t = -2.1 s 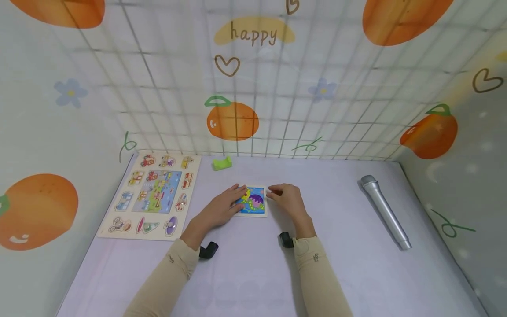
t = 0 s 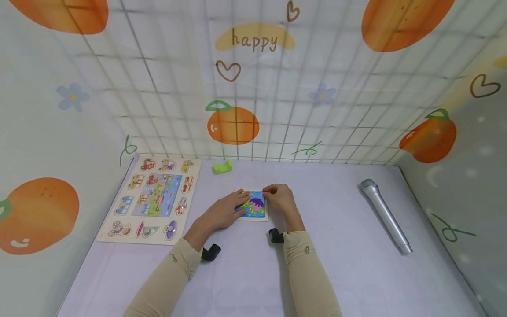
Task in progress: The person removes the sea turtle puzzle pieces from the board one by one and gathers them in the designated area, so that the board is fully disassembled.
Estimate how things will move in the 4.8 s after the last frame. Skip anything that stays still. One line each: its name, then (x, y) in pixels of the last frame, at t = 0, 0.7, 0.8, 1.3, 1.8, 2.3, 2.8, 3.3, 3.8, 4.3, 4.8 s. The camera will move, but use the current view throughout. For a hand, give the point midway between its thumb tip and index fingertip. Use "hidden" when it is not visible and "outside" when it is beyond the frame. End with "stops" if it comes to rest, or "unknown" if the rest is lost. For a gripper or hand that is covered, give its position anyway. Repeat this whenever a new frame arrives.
blue and purple corner puzzle piece: (259, 196) (259, 196) (259, 196) (259, 196) (258, 195) (258, 195) (257, 195) (276, 192) (315, 195) (330, 199) (330, 200)
right hand: (261, 193) (261, 192) (261, 192) (261, 191) (260, 192) (260, 191) (260, 190) (278, 188) (318, 191) (332, 196) (331, 197)

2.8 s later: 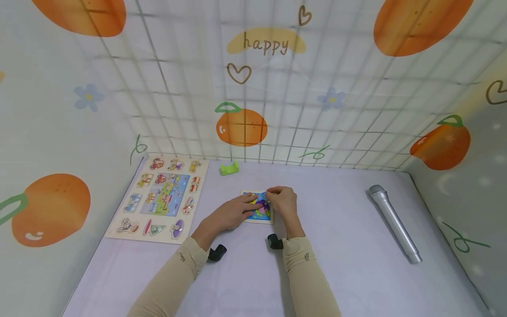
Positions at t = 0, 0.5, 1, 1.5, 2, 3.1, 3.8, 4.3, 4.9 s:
blue and purple corner puzzle piece: (263, 197) (282, 194) (322, 199) (337, 203) stops
right hand: (267, 192) (285, 191) (325, 195) (339, 200) (339, 202) (333, 199) (282, 194) (265, 197) (261, 198)

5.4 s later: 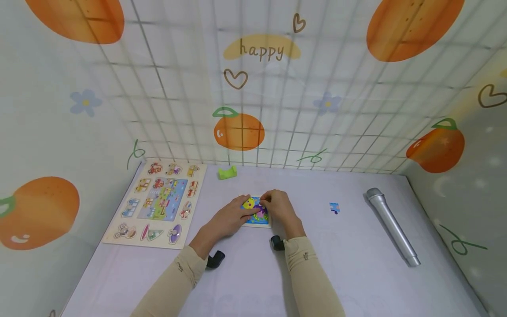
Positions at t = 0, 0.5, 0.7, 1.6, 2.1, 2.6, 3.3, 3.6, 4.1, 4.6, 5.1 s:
blue and yellow edge puzzle piece: (255, 202) (254, 201) (254, 201) (254, 201) (254, 200) (264, 199) (305, 202) (314, 206) (319, 207) stops
right hand: (259, 201) (258, 201) (258, 201) (259, 201) (259, 200) (270, 200) (310, 202) (319, 206) (324, 206) stops

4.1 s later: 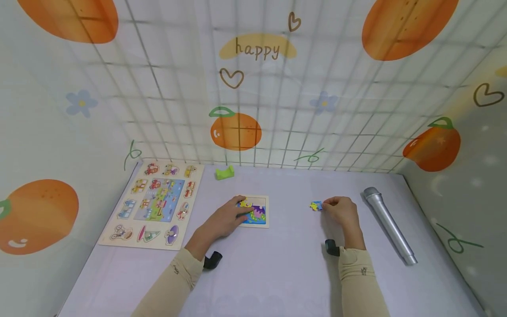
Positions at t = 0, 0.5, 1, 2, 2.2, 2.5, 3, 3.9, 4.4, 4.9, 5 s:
right hand: (322, 205) (322, 206) (322, 206) (301, 205) (285, 204) (267, 203) (254, 203) (246, 199) stops

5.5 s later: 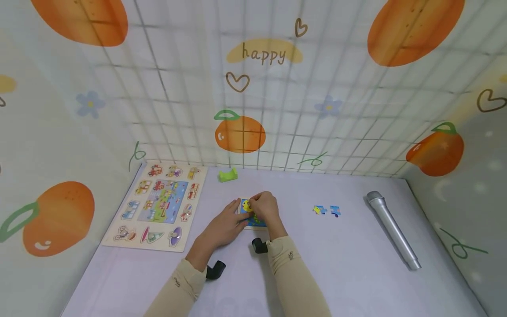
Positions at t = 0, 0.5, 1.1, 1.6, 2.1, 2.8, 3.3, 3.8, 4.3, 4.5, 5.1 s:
yellow turtle-face corner puzzle piece: (246, 205) (246, 204) (247, 204) (247, 205) (247, 205) (246, 205) (247, 203) (268, 201) (290, 206) (298, 209) (306, 211)
right hand: (249, 202) (249, 201) (251, 200) (250, 201) (250, 201) (248, 199) (248, 199) (270, 198) (293, 203) (300, 205) (309, 208)

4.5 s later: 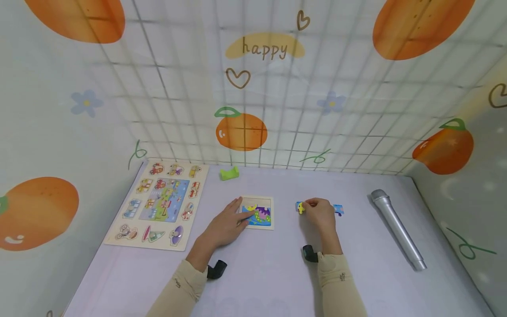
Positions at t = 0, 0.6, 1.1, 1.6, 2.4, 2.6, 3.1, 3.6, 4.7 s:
yellow turtle-face corner puzzle piece: (300, 207) (308, 209) (309, 209) (309, 208) (310, 208) (310, 208) (311, 208) (309, 209) (302, 207)
right hand: (303, 204) (311, 206) (312, 206) (311, 204) (292, 206) (280, 206) (279, 205) (312, 210) (299, 205)

